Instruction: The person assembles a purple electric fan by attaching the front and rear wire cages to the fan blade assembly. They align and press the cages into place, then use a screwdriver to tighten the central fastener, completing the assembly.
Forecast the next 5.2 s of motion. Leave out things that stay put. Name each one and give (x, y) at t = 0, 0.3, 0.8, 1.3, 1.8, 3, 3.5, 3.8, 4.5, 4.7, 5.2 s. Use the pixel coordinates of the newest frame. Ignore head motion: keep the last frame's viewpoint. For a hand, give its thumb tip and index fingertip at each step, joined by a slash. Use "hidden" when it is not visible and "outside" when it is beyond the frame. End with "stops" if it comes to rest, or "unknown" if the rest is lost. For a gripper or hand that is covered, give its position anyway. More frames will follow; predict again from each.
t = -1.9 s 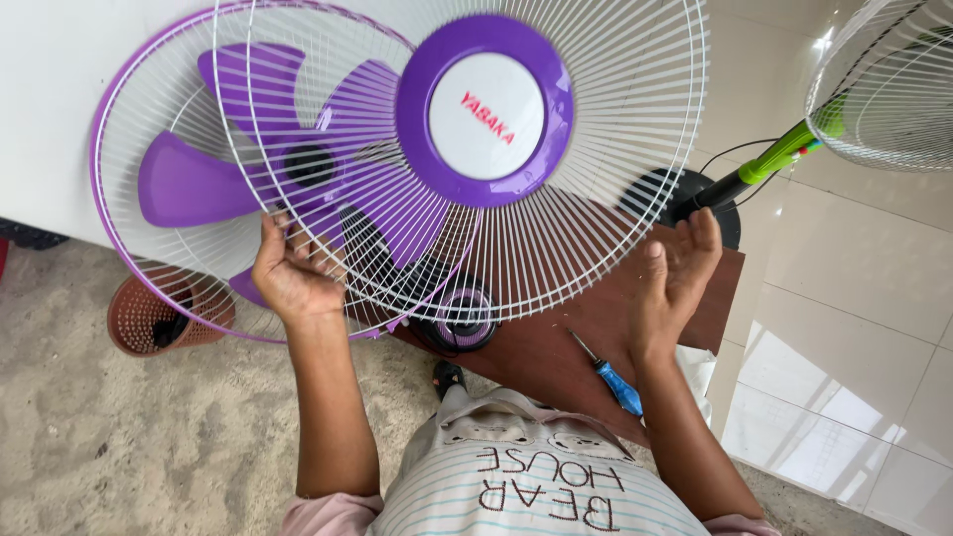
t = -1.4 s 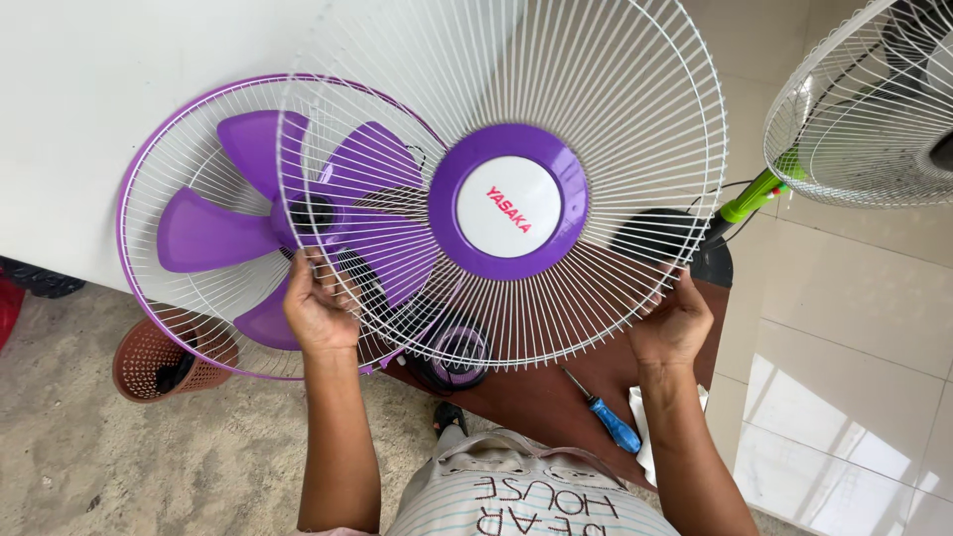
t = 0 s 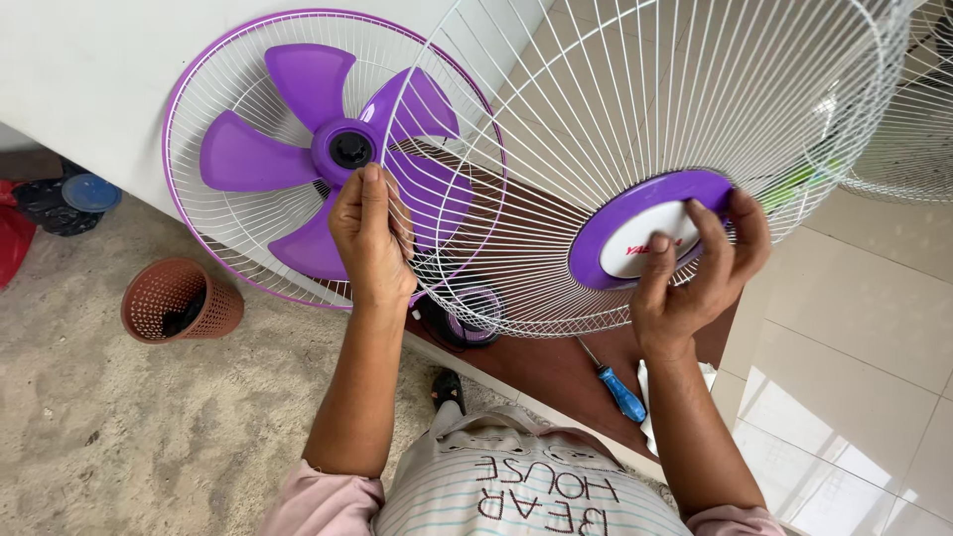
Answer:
white wire front fan cage with purple YASAKA hub: (649, 208) (648, 213) (630, 217) (613, 203) (632, 184) (709, 251) (682, 228) (648, 207) (656, 219) (639, 203) (637, 199)
left hand: (370, 169)/(394, 199) (368, 180)/(393, 208) (382, 189)/(407, 210) (391, 187)/(415, 207) (382, 186)/(407, 204) (635, 386)/(625, 362) (486, 232)/(486, 207) (468, 229)/(463, 201) (475, 232)/(471, 200) (458, 230)/(452, 198) (445, 227)/(439, 194)
right hand: (663, 230)/(693, 204) (668, 207)/(709, 188) (648, 189)/(669, 178) (672, 164)/(673, 172) (667, 197)/(695, 179) (813, 390)/(837, 335) (791, 404)/(829, 342) (758, 339)/(829, 314) (704, 262)/(707, 263) (741, 269)/(730, 276) (689, 243)/(691, 240)

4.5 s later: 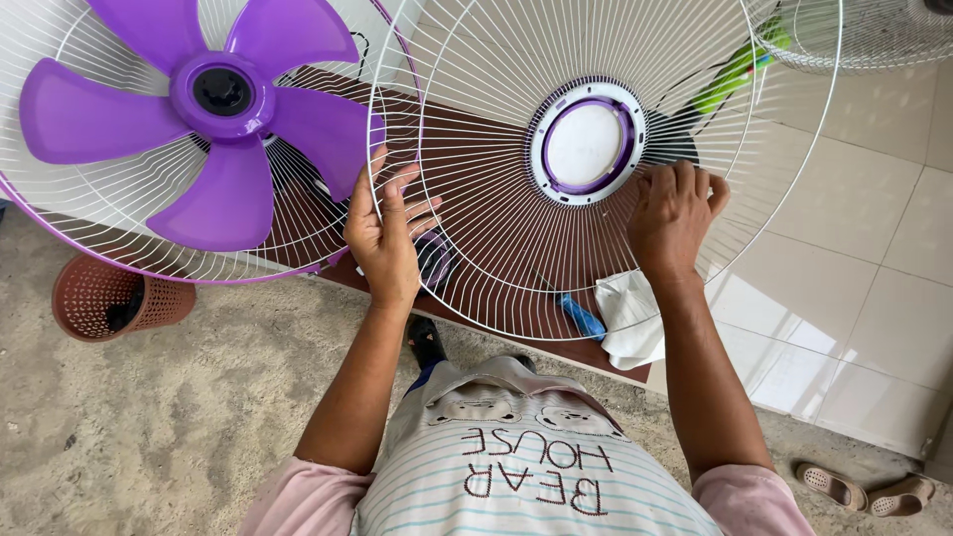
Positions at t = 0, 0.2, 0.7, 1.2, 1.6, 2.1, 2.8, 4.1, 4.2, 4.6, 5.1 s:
white wire front fan cage with purple YASAKA hub: (587, 140) (567, 125) (562, 119) (559, 134) (563, 139) (528, 115) (476, 90) (609, 98) (615, 93) (546, 97) (556, 163)
left hand: (391, 185)/(381, 149) (372, 186)/(360, 150) (354, 185)/(341, 147) (359, 189)/(350, 154) (362, 189)/(352, 153) (339, 188)/(323, 150) (291, 151)/(273, 119) (414, 105)/(412, 87) (383, 104)/(392, 93) (283, 110)/(298, 104) (295, 33)/(324, 46)
right hand: (649, 180)/(651, 181) (685, 182)/(675, 191) (628, 161)/(630, 158) (651, 144)/(653, 147) (642, 139)/(636, 138) (628, 185)/(628, 192) (561, 263)/(547, 264) (830, 226)/(850, 213) (801, 224)/(817, 203) (693, 205)/(668, 184) (770, 136)/(842, 98)

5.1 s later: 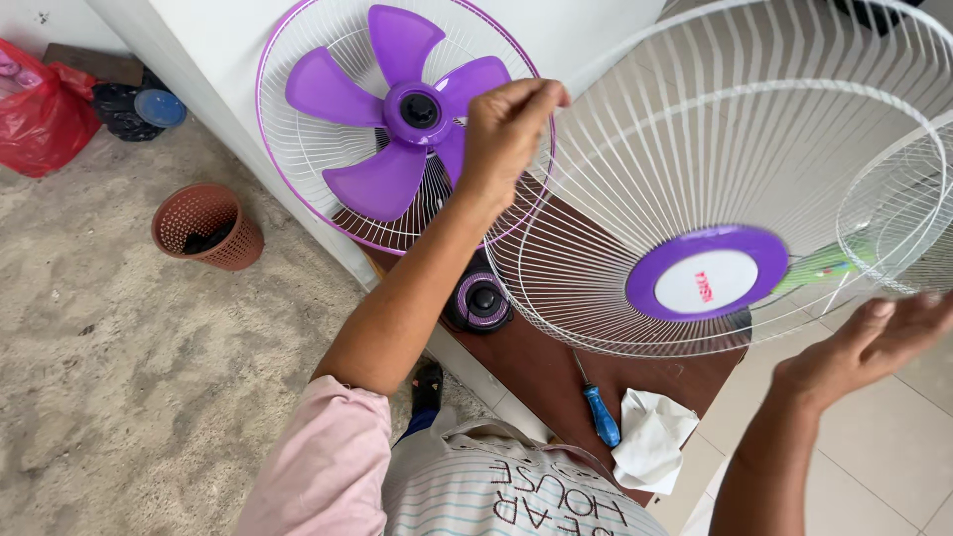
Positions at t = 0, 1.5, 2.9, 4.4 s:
white wire front fan cage with purple YASAKA hub: (707, 253) (654, 268) (540, 169) (547, 171)
left hand: (558, 90)/(568, 106) (495, 191)/(494, 171) (308, 196)/(287, 167) (277, 177)/(284, 148)
right hand: (878, 306)/(943, 302) (828, 303)/(815, 295) (686, 261)/(682, 265) (650, 270)/(646, 248)

